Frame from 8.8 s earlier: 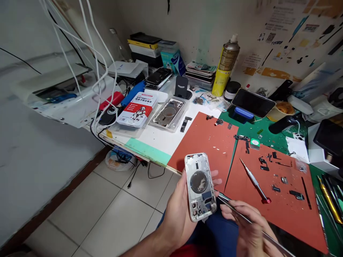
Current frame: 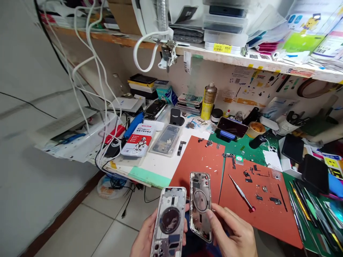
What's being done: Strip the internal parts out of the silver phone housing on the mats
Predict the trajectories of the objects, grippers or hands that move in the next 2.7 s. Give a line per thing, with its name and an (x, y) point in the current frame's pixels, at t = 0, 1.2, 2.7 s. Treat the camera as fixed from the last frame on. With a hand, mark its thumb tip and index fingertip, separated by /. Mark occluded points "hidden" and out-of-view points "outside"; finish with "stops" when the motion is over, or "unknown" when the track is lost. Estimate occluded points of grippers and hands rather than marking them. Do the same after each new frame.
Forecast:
white phone back housing: (170, 223) (154, 239) (172, 189)
silver phone housing with metal ring: (200, 206) (168, 141) (168, 141)
left hand: (165, 207)/(186, 205) (138, 215)/(177, 224) (154, 171)/(183, 180)
right hand: (210, 212)/(207, 208) (172, 167)/(177, 182) (187, 187)/(167, 197)

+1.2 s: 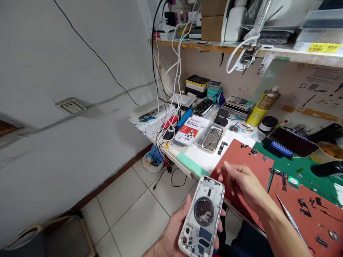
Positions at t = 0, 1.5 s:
white phone back housing: (203, 216) (216, 181)
left hand: (190, 190)/(222, 214) (204, 160)/(227, 177)
right hand: (223, 161)/(222, 177) (231, 185)/(210, 186)

